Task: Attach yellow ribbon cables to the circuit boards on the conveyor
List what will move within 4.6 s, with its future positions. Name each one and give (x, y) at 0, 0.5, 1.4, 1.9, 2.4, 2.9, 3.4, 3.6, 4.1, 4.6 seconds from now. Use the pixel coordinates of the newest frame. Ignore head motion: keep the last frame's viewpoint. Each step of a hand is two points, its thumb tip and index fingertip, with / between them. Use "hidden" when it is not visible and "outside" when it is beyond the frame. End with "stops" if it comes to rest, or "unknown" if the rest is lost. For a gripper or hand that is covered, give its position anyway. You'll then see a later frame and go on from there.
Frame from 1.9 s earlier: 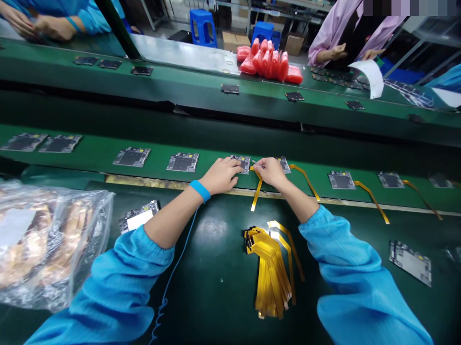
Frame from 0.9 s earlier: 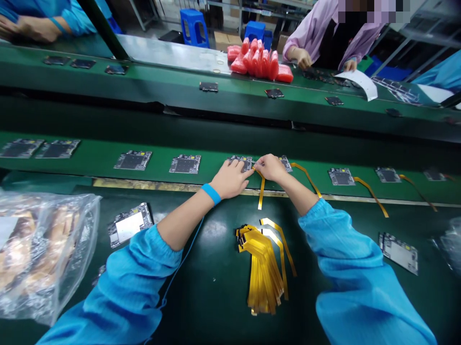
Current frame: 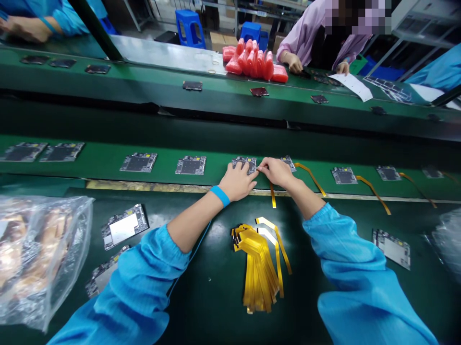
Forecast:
yellow ribbon cable: (272, 189) (304, 182) stops
yellow ribbon cable: (279, 238) (279, 238) (261, 205) (239, 188) (243, 188) (250, 187) (256, 189) (258, 190) (263, 194) (298, 184)
dark circuit board: (245, 165) (246, 166) (276, 169) stops
dark circuit board: (191, 166) (191, 166) (201, 166) (209, 167) (213, 167) (220, 168) (226, 167) (229, 168) (229, 171) (273, 171)
left hand: (256, 182)/(257, 173) (248, 177)/(254, 172) (221, 170)/(219, 170) (216, 171)/(219, 174) (221, 174)/(226, 174) (229, 180)/(237, 172) (238, 180)/(244, 174) (241, 181)/(245, 175) (234, 184)/(243, 177) (226, 187)/(233, 183)
right hand: (259, 167)/(260, 169) (262, 205)/(261, 201) (249, 185)/(252, 189) (233, 167)/(233, 170) (237, 169)/(237, 171) (241, 168)/(241, 171) (244, 164)/(244, 171) (247, 169)/(245, 171) (251, 174)/(250, 173) (237, 223)/(233, 222)

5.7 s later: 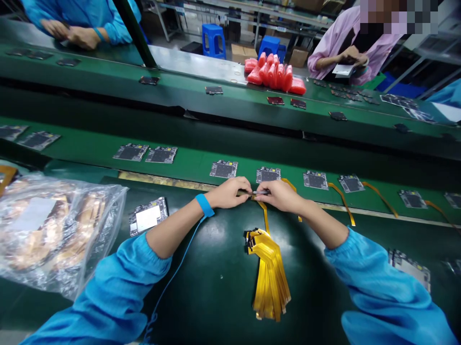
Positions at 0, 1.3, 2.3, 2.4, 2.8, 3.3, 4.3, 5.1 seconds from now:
yellow ribbon cable: (265, 213) (263, 194) (274, 194) (274, 194) (280, 198) (286, 201) (295, 191) (295, 191)
yellow ribbon cable: hidden hidden hidden hidden hidden hidden (274, 257) (262, 222)
dark circuit board: (224, 169) (242, 172) (252, 172) (253, 172) (256, 174) (259, 175) (288, 178) (288, 178)
dark circuit board: (161, 154) (161, 154) (161, 154) (161, 154) (161, 154) (161, 154) (200, 163) (214, 163)
left hand: (247, 195)/(252, 196) (242, 173)/(243, 177) (259, 191)/(262, 180) (261, 191)/(263, 180) (265, 191)/(266, 180) (267, 192)/(270, 183) (228, 160)/(230, 161) (226, 165)/(225, 166)
right hand: (256, 198)/(257, 198) (254, 173)/(255, 176) (262, 176)/(262, 178) (263, 176)/(263, 178) (267, 175)/(265, 176) (273, 179)/(272, 180) (261, 235)/(266, 239) (263, 201)/(264, 207)

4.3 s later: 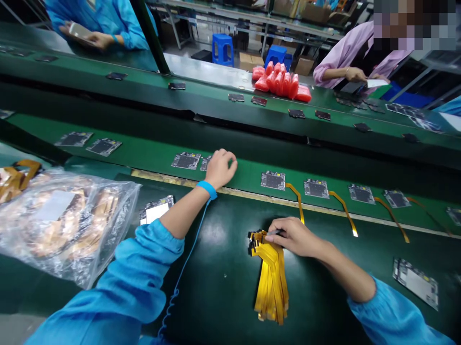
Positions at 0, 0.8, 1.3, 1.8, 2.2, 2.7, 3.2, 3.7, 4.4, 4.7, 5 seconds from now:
yellow ribbon cable: (279, 253) (274, 221) (251, 188) (252, 187) (258, 187) (263, 187) (271, 192) (285, 187) stops
dark circuit board: (212, 164) (221, 164) (227, 165) (231, 166) (237, 166) (241, 168) (246, 169) (248, 170) (259, 172) stops
dark circuit board: (186, 161) (186, 161) (186, 161) (186, 161) (186, 161) (186, 161) (186, 161) (186, 161) (231, 169) (234, 169) (236, 170)
left hand: (235, 163)/(235, 164) (232, 168)/(231, 168) (231, 179)/(234, 171) (236, 183)/(240, 172) (241, 185)/(245, 174) (253, 189)/(253, 174) (257, 189)/(258, 175) (258, 190)/(262, 176) (238, 167)/(239, 165) (243, 172)/(240, 172) (248, 173)/(245, 170)
right hand: (265, 237)/(269, 242) (268, 203)/(268, 209) (247, 171)/(246, 174) (248, 170)/(248, 174) (250, 171)/(251, 175) (255, 168)/(256, 174) (259, 173)/(258, 174) (267, 201)/(269, 200) (267, 242)/(270, 240) (267, 243)/(273, 245) (268, 236)/(272, 242)

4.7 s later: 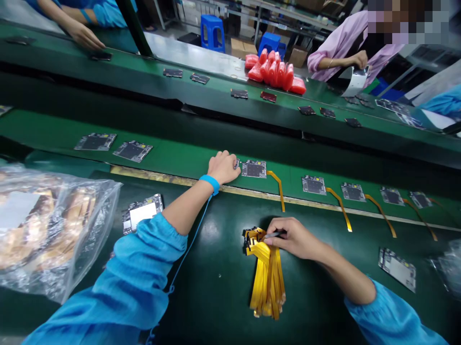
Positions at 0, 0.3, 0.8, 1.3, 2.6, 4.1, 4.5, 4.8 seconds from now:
yellow ribbon cable: (272, 261) (270, 252) (275, 235) (263, 192) (278, 193) (291, 201) (299, 196) (299, 196)
dark circuit board: (228, 166) (230, 167) (234, 168) (242, 169) (259, 172) (266, 176) (269, 177) (271, 177)
left hand: (237, 168)/(234, 168) (242, 169)/(238, 166) (238, 169)/(240, 170) (243, 184)/(248, 177) (257, 188)/(261, 179) (272, 191)/(276, 183) (270, 188)/(270, 185) (265, 183)/(268, 179)
right hand: (262, 240)/(268, 242) (263, 234)/(268, 239) (262, 216)/(264, 217) (258, 171)/(258, 177) (267, 174)/(267, 179) (277, 192)/(279, 192) (257, 242)/(258, 235) (257, 239)/(259, 242)

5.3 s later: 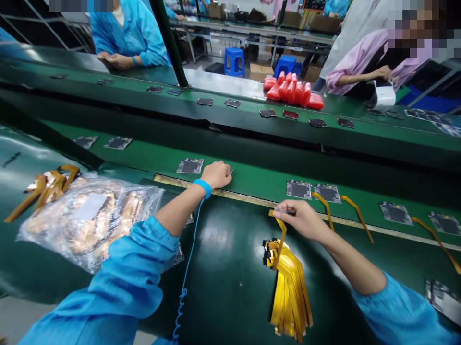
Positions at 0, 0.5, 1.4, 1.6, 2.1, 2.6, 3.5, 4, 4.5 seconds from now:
yellow ribbon cable: (283, 234) (260, 211) (254, 195) (255, 196) (261, 196) (267, 197) (278, 200) (285, 203) (295, 200)
dark circuit board: (220, 172) (226, 173) (234, 175) (236, 176) (241, 177) (246, 177) (255, 179) (259, 181) (263, 182)
left hand: (229, 175)/(228, 176) (232, 180)/(231, 179) (235, 182)/(240, 173) (238, 183)/(242, 174) (243, 184)/(247, 175) (246, 185)/(251, 175) (264, 197)/(265, 184) (267, 198)/(271, 186) (267, 198)/(272, 185)
right hand: (271, 214)/(275, 218) (253, 191)/(254, 196) (250, 177)/(249, 180) (251, 177)/(250, 180) (256, 178)/(255, 181) (259, 179)/(259, 183) (268, 176)/(266, 180) (273, 182)/(272, 184) (283, 236)/(286, 235)

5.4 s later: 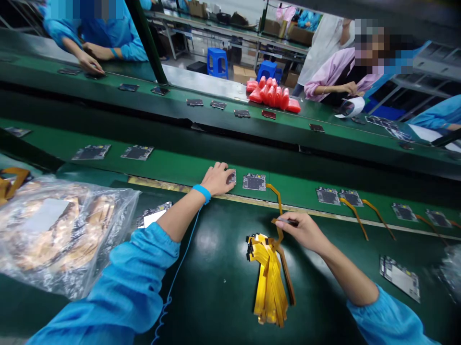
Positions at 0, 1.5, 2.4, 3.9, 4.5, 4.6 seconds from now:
yellow ribbon cable: (280, 237) (256, 198) (265, 200) (277, 202) (288, 208) (288, 209)
dark circuit board: (225, 176) (239, 176) (249, 178) (268, 180) (274, 181) (275, 181)
left hand: (232, 182)/(233, 171) (237, 181)/(240, 184) (243, 191)/(250, 187) (266, 199)/(267, 189) (276, 201)/(274, 190) (277, 201)/(275, 190)
right hand: (274, 223)/(275, 229) (250, 180)/(250, 182) (258, 183)/(257, 185) (270, 185)/(270, 189) (275, 185)/(273, 187) (276, 186)/(274, 188)

